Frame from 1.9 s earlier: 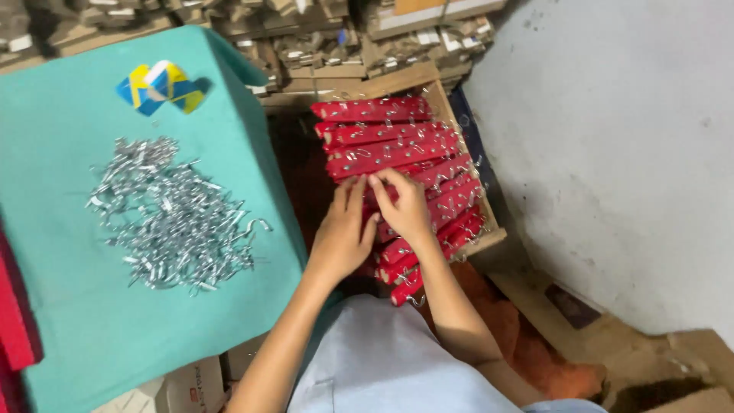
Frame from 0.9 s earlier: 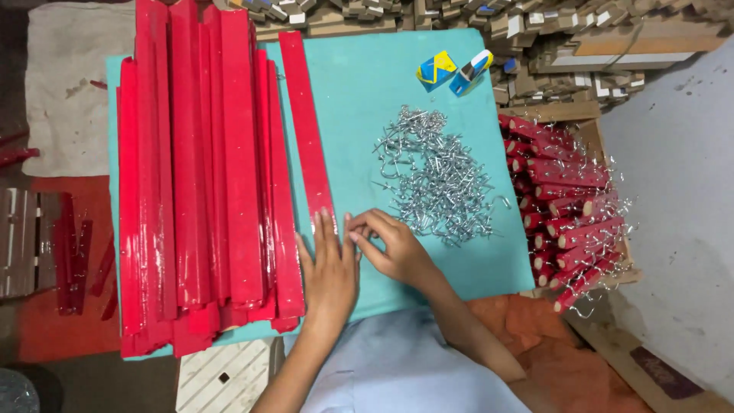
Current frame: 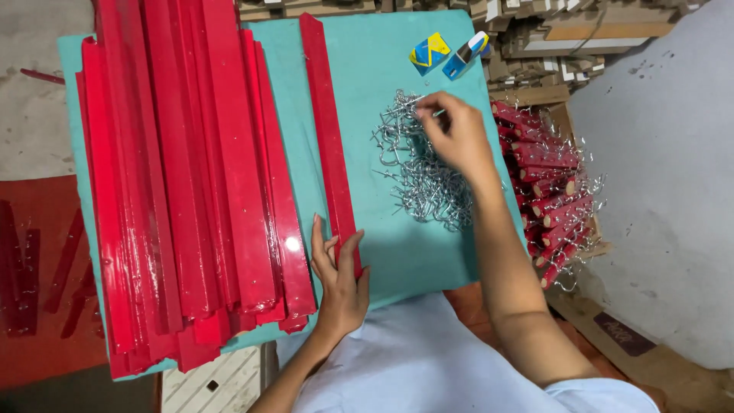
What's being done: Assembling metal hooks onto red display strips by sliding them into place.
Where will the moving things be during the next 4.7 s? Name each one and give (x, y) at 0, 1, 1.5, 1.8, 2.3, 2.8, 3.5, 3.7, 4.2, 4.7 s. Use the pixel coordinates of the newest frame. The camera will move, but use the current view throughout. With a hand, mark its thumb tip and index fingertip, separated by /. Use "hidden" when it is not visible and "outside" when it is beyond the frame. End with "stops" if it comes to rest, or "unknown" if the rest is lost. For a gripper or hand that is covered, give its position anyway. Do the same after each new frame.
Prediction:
red wooden strip: (329, 143) (331, 124) (335, 130) (339, 138) stops
small metal screw eye: hidden hidden (352, 192) (350, 216) stops
left hand: (367, 267)/(362, 230) (367, 262)/(346, 215) stops
right hand: (422, 115)/(418, 105) (439, 92)/(430, 89) (357, 194)/(355, 190) (359, 216)/(358, 217) (359, 223)/(359, 224) (362, 221)/(362, 222) (348, 228)/(356, 224) (358, 226)/(348, 209) (350, 226)/(361, 226) (352, 221)/(355, 218)

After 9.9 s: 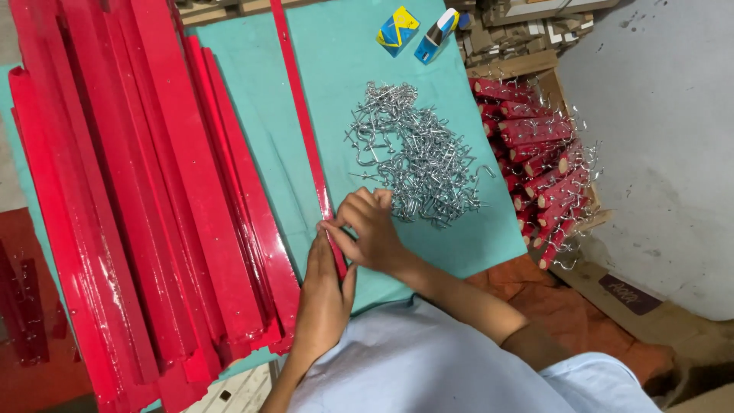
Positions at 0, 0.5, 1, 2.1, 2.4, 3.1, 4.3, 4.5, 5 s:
red wooden strip: (306, 128) (305, 133) (304, 136) (297, 152) (289, 205) (240, 99) (307, 156) (303, 160) (310, 156)
small metal screw eye: (325, 223) (325, 226) (321, 229) (303, 237) (267, 268) (259, 193) (315, 232) (311, 235) (318, 237)
silver metal hook: hidden hidden hidden (378, 177) (380, 178) (384, 192) (353, 249) (347, 257) (350, 261)
left hand: (354, 270)/(326, 232) (355, 267)/(322, 231) (351, 266)/(323, 233) (352, 291)/(331, 226) (353, 357)/(320, 298) (247, 289)/(223, 287) (245, 203)/(238, 192) (252, 115)/(246, 101) (255, 63)/(253, 45)
right hand: (322, 223)/(339, 229) (334, 234)/(327, 227) (327, 234)/(324, 228) (375, 184)/(385, 187) (379, 180)/(386, 184) (388, 197)/(386, 188) (356, 249)/(352, 253) (347, 259)/(352, 265) (350, 263)/(350, 247)

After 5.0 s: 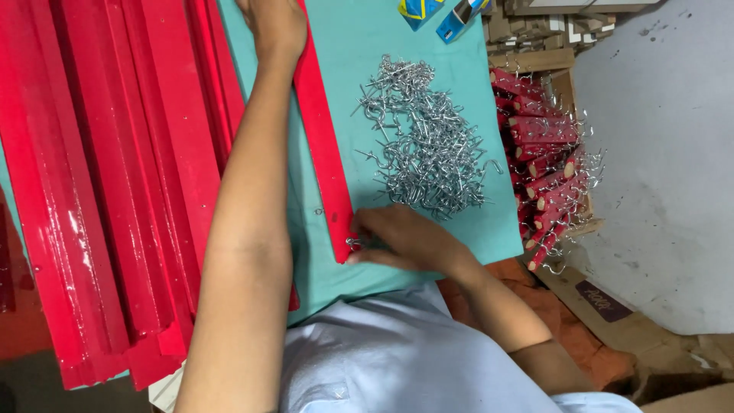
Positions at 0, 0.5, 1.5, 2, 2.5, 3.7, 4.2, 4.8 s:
red wooden strip: (318, 124) (320, 112) (309, 115) (310, 116) (310, 119) (307, 108) stops
silver metal hook: hidden (370, 152) (351, 168) (344, 170) (338, 171) (332, 167) stops
left hand: (272, 9)/outside (279, 4)/outside (290, 218)/(316, 189) (286, 234)/(318, 198) (290, 237)/(318, 199) (310, 219)/(302, 202) (347, 117)/(347, 71) (361, 108)/(359, 111)
right hand: (354, 245)/(356, 227) (371, 160)/(374, 152) (356, 171)/(357, 167) (346, 170)/(346, 171) (339, 170)/(339, 170) (387, 95)/(389, 80) (392, 97)/(392, 79) (400, 92)/(401, 82)

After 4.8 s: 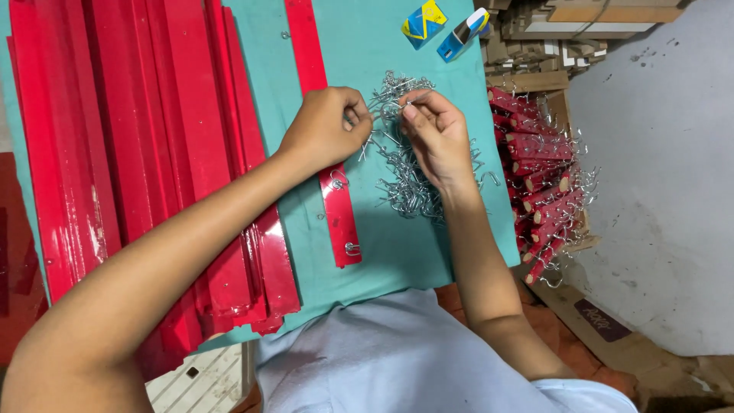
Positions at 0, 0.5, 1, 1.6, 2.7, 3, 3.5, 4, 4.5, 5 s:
red wooden strip: (318, 115) (323, 129) (314, 119) (318, 118) (321, 116) (319, 114) (318, 117) stops
silver metal hook: (407, 104) (365, 114) (329, 115) hidden (319, 116) stops
silver metal hook: (369, 116) (301, 87) hidden hidden hidden hidden hidden hidden hidden hidden
left hand: (367, 123)/(365, 126) (306, 95)/(312, 84) (268, 133)/(301, 124) (265, 143)/(281, 130) (278, 98)/(302, 71) (273, 105)/(302, 71) stops
right hand: (405, 109)/(405, 100) (364, 124)/(363, 117) (344, 115)/(345, 117) (310, 114)/(320, 117) (340, 53)/(336, 28) (339, 51)/(333, 46) (338, 52)/(334, 46) (337, 52)/(333, 47) (337, 52)/(332, 47) (332, 54)/(325, 53)

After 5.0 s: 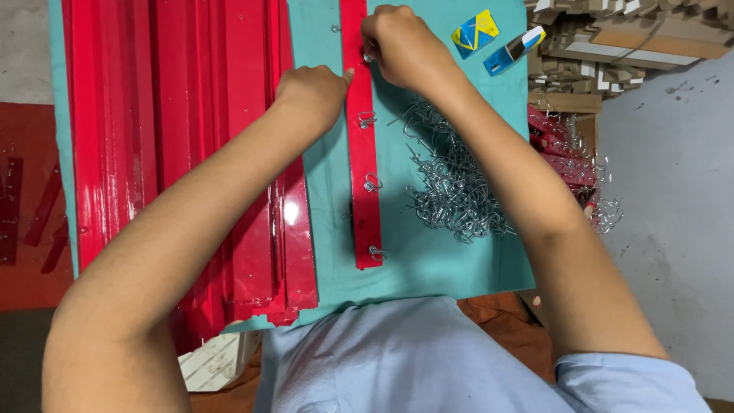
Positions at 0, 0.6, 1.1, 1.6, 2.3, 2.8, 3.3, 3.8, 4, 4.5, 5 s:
red wooden strip: (361, 119) (368, 121) (368, 121) (368, 121) (364, 128) (361, 126) (361, 128) (360, 124) (373, 127) (381, 146) (413, 167)
small metal screw eye: (349, 217) (349, 217) (349, 217) (349, 217) (349, 217) (349, 217) (349, 217) (359, 221) (355, 225) (348, 254) hidden
silver metal hook: (376, 252) (376, 252) (376, 252) (376, 252) (376, 252) (376, 252) (376, 252) (396, 251) (391, 264) (383, 300) (416, 323)
silver metal hook: (373, 182) (373, 182) (373, 182) (373, 182) (373, 182) (373, 182) (373, 182) (390, 186) (394, 196) (399, 237) (447, 273)
silver metal hook: (367, 119) (367, 119) (367, 119) (367, 119) (367, 119) (367, 119) (367, 119) (384, 120) (395, 127) (409, 164) (457, 199)
silver metal hook: (369, 56) (367, 61) (364, 64) (364, 64) (364, 64) (364, 64) (364, 64) (377, 59) (390, 57) (404, 82) (423, 88)
silver metal hook: hidden hidden (365, 17) (369, 2) outside outside outside outside outside hidden hidden
left hand: (315, 98)/(345, 68) (315, 83)/(327, 66) (367, 27)/(358, 6) outside/(348, 1) (329, 17)/(336, 10) (333, 12)/(328, 15) (326, 27)/(332, 9) (360, 29)/(343, 16) (375, 21)/(370, 16) (389, 30)/(385, 18) (406, 10)/(399, 5)
right hand: (383, 51)/(376, 49) (372, 46)/(366, 42) (376, 18)/(365, 0) (377, 6)/outside outside outside outside outside outside outside (452, 11)/outside

